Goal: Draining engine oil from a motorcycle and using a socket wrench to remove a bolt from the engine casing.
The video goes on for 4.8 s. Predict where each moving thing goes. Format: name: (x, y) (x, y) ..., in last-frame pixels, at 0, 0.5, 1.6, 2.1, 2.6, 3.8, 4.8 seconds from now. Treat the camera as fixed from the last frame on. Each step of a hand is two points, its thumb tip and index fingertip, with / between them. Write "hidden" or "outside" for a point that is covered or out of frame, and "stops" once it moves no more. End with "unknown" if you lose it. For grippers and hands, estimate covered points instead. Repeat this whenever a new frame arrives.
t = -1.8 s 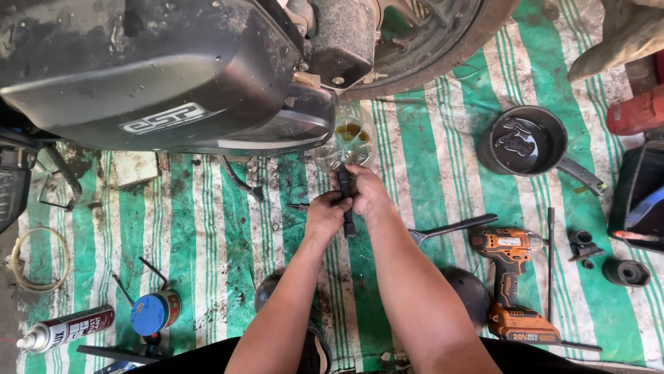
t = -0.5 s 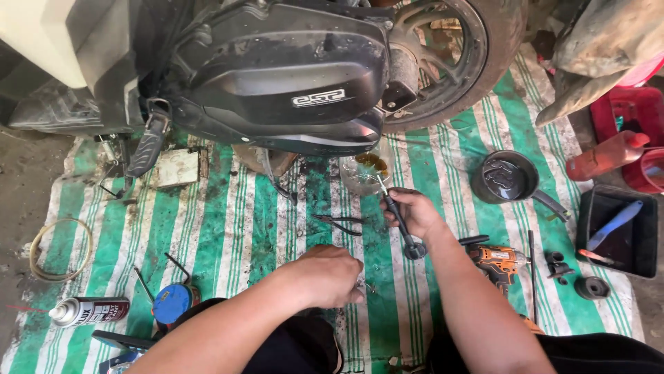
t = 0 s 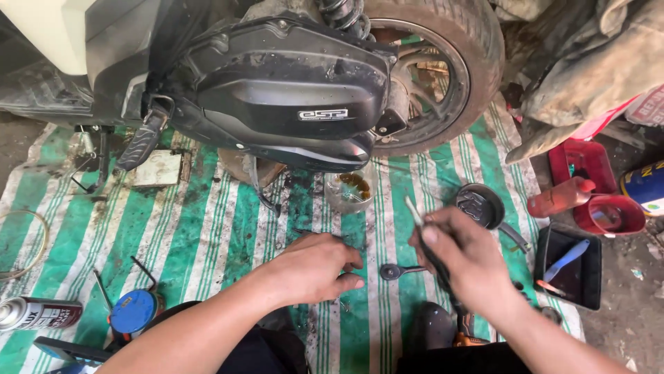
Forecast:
black socket with extension bar: (440, 268) (452, 268) (437, 321) (463, 303) (562, 223) (578, 209) (567, 180)
silver drain bolt: (413, 211) (409, 245) (416, 247) (421, 251) (537, 179) (588, 159) (561, 155)
left hand: (360, 287)/(356, 271) (391, 262)/(393, 239) (378, 269)/(383, 253) (376, 268)/(378, 252) (379, 272)/(380, 259) (516, 163)/(511, 174) (517, 158)/(520, 143)
right hand: (425, 230)/(420, 237) (425, 268)/(438, 250) (430, 267)/(409, 279) (442, 264)/(429, 274) (557, 195)/(549, 208) (594, 176)/(581, 177) (574, 168)/(568, 169)

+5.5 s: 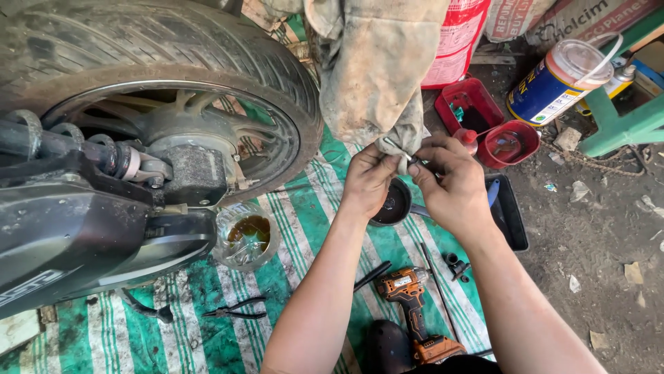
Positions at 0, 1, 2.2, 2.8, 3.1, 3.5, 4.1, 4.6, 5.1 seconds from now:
black socket with extension bar: (427, 169) (427, 172) (430, 167) (426, 170) (428, 167) (434, 164) (424, 204) stops
silver drain bolt: (399, 151) hidden hidden hidden (409, 151) (415, 140) (409, 149) (402, 148) (412, 147)
dirty beige cloth: (379, 73) (375, 78) (382, 77) (382, 77) (385, 76) (383, 77) (386, 85) stops
left hand: (399, 153)/(400, 150) (409, 160)/(407, 146) (415, 150)/(412, 142) (408, 138)/(404, 151) (403, 135)/(407, 146) (401, 145)/(405, 149) (390, 147)/(390, 150) (419, 159)/(407, 164) (414, 154)/(402, 165)
right hand: (412, 165)/(419, 156) (403, 175)/(419, 158) (416, 167)/(421, 163) (413, 168)/(421, 163) (410, 163)/(423, 155) (411, 159)/(430, 149) (406, 167)/(413, 163) (409, 170)/(412, 166) (426, 161)/(421, 168)

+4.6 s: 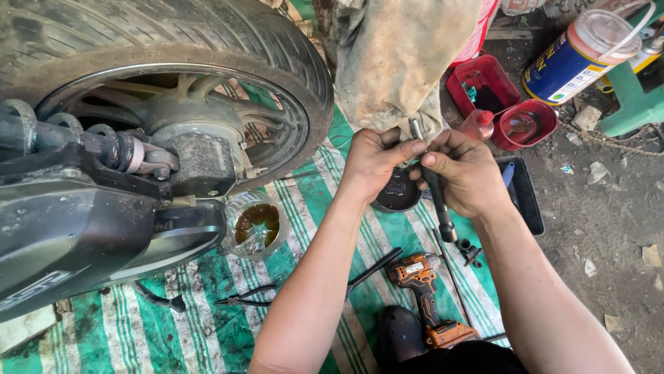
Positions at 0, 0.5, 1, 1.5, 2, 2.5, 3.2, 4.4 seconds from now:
black socket with extension bar: (437, 197) (440, 196) (442, 199) (437, 197) (443, 197) (439, 195) (445, 195) (449, 191)
silver drain bolt: (416, 131) (426, 130) (428, 132) (418, 134) (421, 130) (417, 131) (425, 130) (431, 128)
dirty beige cloth: (399, 62) (401, 64) (404, 67) (408, 67) (417, 76) (411, 84) stops
clear plastic oil cup: (255, 226) (255, 226) (255, 226) (255, 226) (255, 226) (255, 226) (250, 234) (242, 237)
left hand: (437, 144)/(424, 150) (431, 138)/(418, 150) (430, 147)/(425, 146) (426, 149)/(419, 140) (419, 143)/(424, 143) (300, 255)/(299, 252) (256, 259)/(261, 257) (311, 227)/(320, 223)
right hand: (423, 155)/(426, 150) (441, 145)/(436, 152) (441, 143)/(434, 153) (432, 150)/(427, 155) (428, 144)/(428, 144) (423, 142)/(426, 151) (432, 142)/(442, 154) (437, 141)/(447, 153)

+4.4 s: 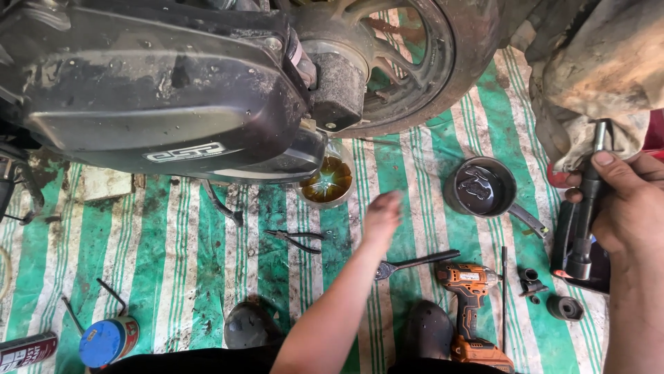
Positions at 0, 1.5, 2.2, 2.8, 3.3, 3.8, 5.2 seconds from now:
black socket with extension bar: (586, 213) (594, 216) (604, 226) (601, 223) (591, 206) (588, 168) (614, 170)
dirty beige cloth: (602, 73) (605, 71) (607, 67) (608, 66) (628, 58) (641, 51) (652, 47)
left hand: (395, 196)/(402, 195) (605, 147)/(604, 153) (593, 161)/(592, 159) (604, 157)/(615, 156) (571, 153)/(583, 149) (560, 149)/(561, 152) (601, 130)/(578, 134)
right hand: (599, 153)/(607, 171) (612, 175)/(612, 163) (592, 180)/(639, 155) (611, 175)/(638, 147) (576, 173)/(631, 146) (569, 168)/(620, 146) (603, 162)/(608, 146)

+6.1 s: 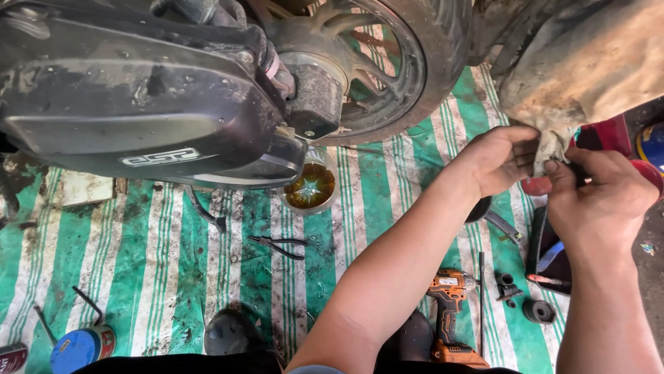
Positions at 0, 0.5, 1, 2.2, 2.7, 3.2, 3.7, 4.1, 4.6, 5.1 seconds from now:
black socket with extension bar: (577, 173) (571, 169) (549, 223) outside (533, 354) (592, 318) (574, 308) (553, 246) (559, 193) (522, 161)
silver drain bolt: hidden hidden (559, 154) (417, 284) (377, 220) (379, 242) hidden hidden hidden hidden
dirty beige cloth: (581, 64) (586, 64) (531, 129) (531, 129) (531, 129) (531, 129) (531, 129) (531, 129) (611, 57) (610, 56)
left hand: (538, 133)/(548, 135) (528, 129)/(538, 129) (491, 134)/(494, 123) (416, 288)/(432, 279) (381, 215)/(379, 228) (388, 240)/(384, 253) (390, 239)/(381, 242) (485, 171)/(477, 153) (545, 123)/(542, 117) (529, 183)/(515, 181)
right hand: (557, 161)/(568, 152) (552, 161)/(563, 151) (559, 177)/(570, 161) (485, 315)/(388, 284) (545, 225)/(553, 202) (518, 234)/(526, 241) (522, 226)/(519, 239) (643, 144)/(552, 178) (536, 137)/(531, 127) (549, 96)/(528, 95)

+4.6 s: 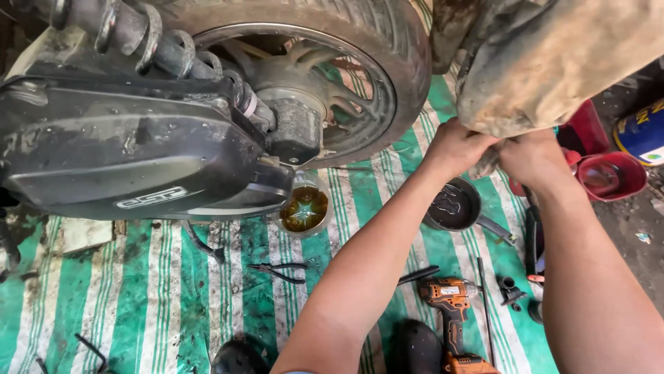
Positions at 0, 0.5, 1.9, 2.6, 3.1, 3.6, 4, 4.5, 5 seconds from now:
black socket with extension bar: (527, 191) (486, 165) (326, 259) (319, 254) (320, 254) (328, 254) (334, 249) (329, 242) (301, 199)
ratchet wrench: (412, 276) hidden (393, 278) (386, 303) (420, 304) (390, 284) (397, 287) (394, 283) (368, 241)
dirty beige cloth: (545, 68) (532, 69) (472, 105) stops
left hand: (503, 129)/(501, 124) (495, 185)/(485, 184) (337, 274)/(331, 279) (320, 229)/(331, 250) (318, 231)/(327, 249) (328, 233)/(337, 251) (335, 230)/(348, 249) (328, 230)/(348, 248) (301, 208)/(310, 198)
right hand: (498, 142)/(495, 133) (500, 105)/(483, 106) (378, 290)/(373, 281) (360, 311)/(349, 284) (389, 295)/(383, 293) (366, 302)/(375, 277) (357, 320)/(374, 288) (347, 309)/(358, 273) (314, 254)/(313, 224)

